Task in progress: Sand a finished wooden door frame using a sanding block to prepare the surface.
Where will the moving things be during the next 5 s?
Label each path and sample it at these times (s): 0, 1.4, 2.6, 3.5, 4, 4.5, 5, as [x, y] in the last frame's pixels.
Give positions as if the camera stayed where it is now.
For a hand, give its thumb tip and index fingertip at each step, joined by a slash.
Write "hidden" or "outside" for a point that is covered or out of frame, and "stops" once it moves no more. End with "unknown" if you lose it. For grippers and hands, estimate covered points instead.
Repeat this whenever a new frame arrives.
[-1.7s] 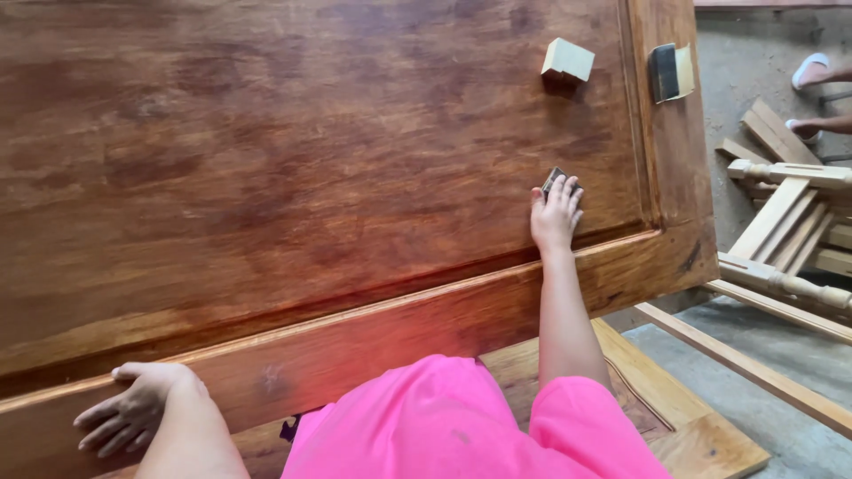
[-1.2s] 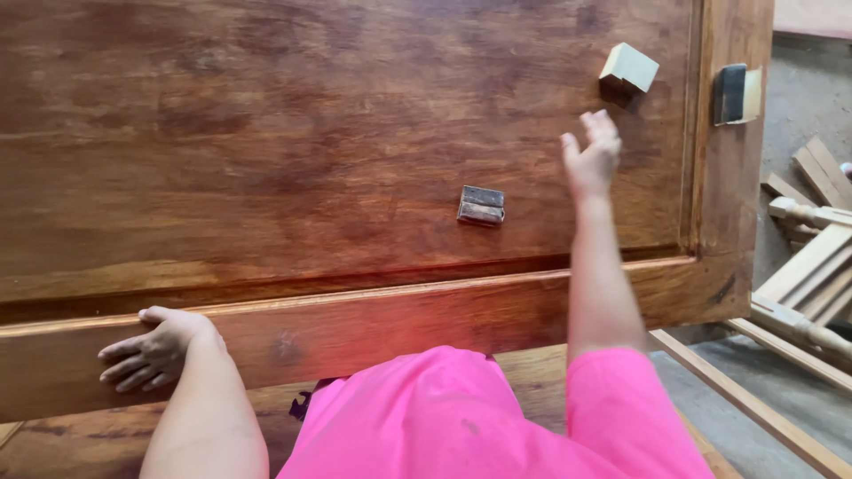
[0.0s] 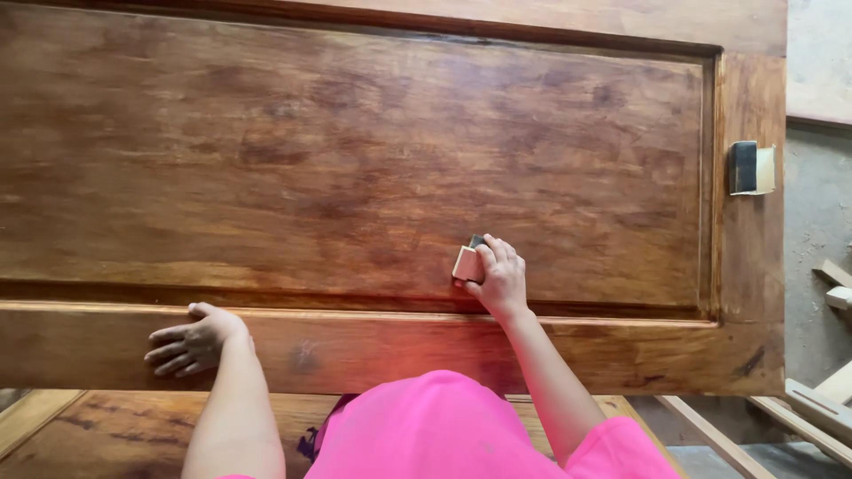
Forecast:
dark folded sandpaper: [477, 242] [478, 258] [459, 248] [461, 235] [459, 241] [470, 255] [471, 260]
small pale wooden block: [470, 263] [514, 269] [493, 262] [461, 255] [452, 265] [464, 259] [467, 261]
left hand: [187, 308]/[144, 341] [456, 257]/[462, 244] [443, 235]/[445, 222] [440, 273]/[450, 214] [436, 233]/[446, 222] [442, 274]/[457, 245] [440, 272]/[458, 251]
right hand: [464, 286]/[478, 250] [542, 254]/[500, 246] [511, 244]/[480, 246] [458, 276]/[466, 232] [460, 285]/[454, 264] [463, 270]/[473, 261] [473, 258]/[479, 250]

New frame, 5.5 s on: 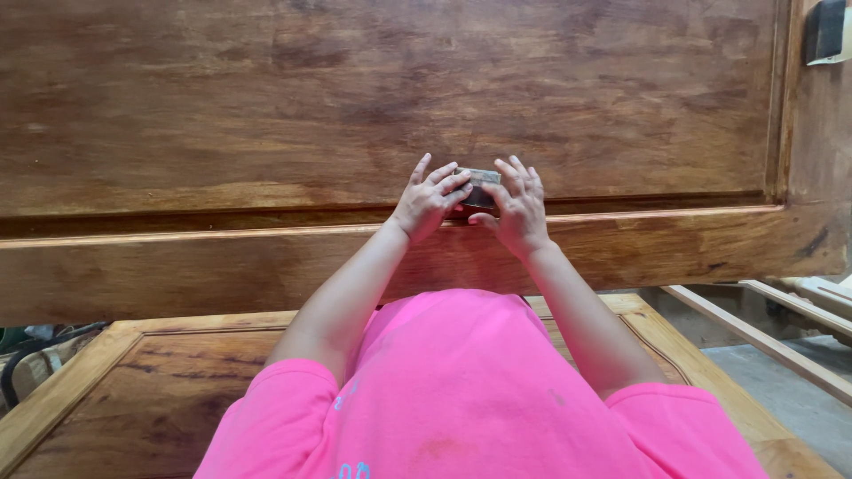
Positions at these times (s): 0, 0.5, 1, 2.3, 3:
dark folded sandpaper: [478, 188] [457, 197] [629, 170] [674, 176] [689, 194]
small pale wooden block: [478, 190] [555, 180] [628, 170] [672, 176] [689, 195]
left hand: [455, 201]/[470, 187] [446, 201]/[457, 192] [296, 209]/[255, 202] [296, 211]/[260, 204] [298, 207]/[265, 199]
right hand: [472, 215]/[489, 187] [445, 208]/[460, 164] [603, 163]/[655, 149] [652, 166]/[694, 162] [674, 184]/[721, 182]

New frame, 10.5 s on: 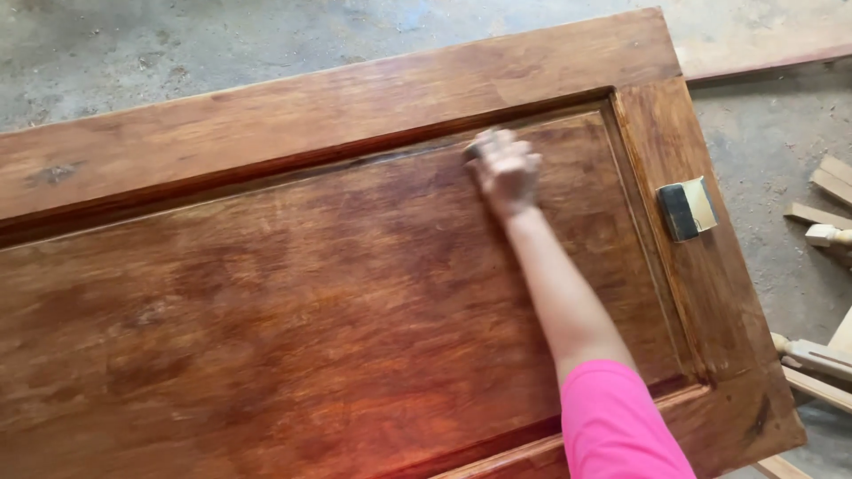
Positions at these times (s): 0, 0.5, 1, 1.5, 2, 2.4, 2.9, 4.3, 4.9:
dark folded sandpaper: [478, 150] [443, 178] [341, 237] [365, 199] [380, 166] [345, 128] [303, 137] [250, 154] [327, 124]
small pale wooden block: [479, 153] [444, 180] [342, 240] [367, 201] [375, 168] [337, 129] [296, 139] [243, 157] [319, 126]
right hand: [474, 153]/[488, 134] [456, 182]/[457, 157] [352, 245]/[355, 216] [367, 194]/[368, 181] [386, 188]/[375, 146] [359, 146]/[327, 111] [321, 153]/[282, 121] [267, 172]/[231, 142] [339, 144]/[313, 113]

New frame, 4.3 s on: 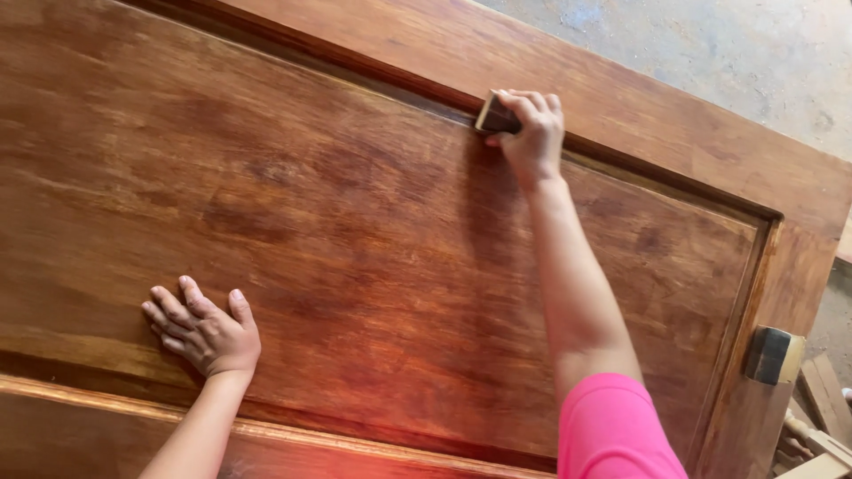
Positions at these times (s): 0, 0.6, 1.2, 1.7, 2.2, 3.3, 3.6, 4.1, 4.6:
dark folded sandpaper: [501, 117] [585, 143] [536, 133] [678, 182] [532, 129] [631, 165] [633, 167] [745, 206] [496, 120]
small pale wooden block: [491, 114] [576, 139] [526, 130] [667, 177] [524, 126] [621, 162] [624, 164] [735, 201] [489, 117]
right hand: [493, 139]/[501, 98] [573, 163]/[589, 128] [531, 156]/[538, 117] [661, 199]/[679, 171] [530, 151]/[537, 114] [628, 182]/[640, 145] [636, 179]/[641, 145] [732, 220]/[753, 189] [492, 143]/[501, 95]

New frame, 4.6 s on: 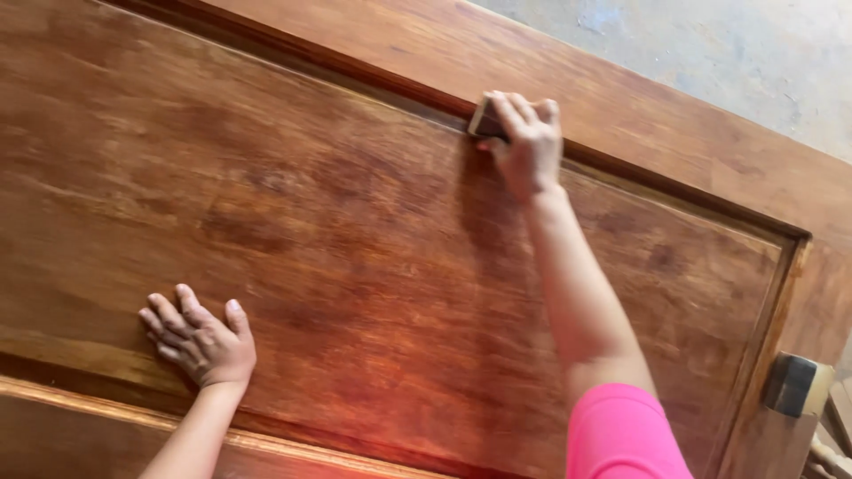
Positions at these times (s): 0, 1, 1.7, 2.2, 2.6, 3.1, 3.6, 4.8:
dark folded sandpaper: [490, 121] [636, 187] [476, 133] [436, 116] [401, 111] [621, 191] [616, 192] [412, 178]
small pale wooden block: [482, 118] [625, 181] [469, 131] [430, 115] [399, 112] [612, 186] [609, 188] [411, 182]
right hand: [487, 145]/[494, 95] [621, 206]/[637, 172] [487, 146]/[479, 109] [438, 128]/[436, 91] [402, 131]/[403, 87] [611, 202]/[628, 183] [609, 196]/[619, 174] [396, 218]/[422, 149]

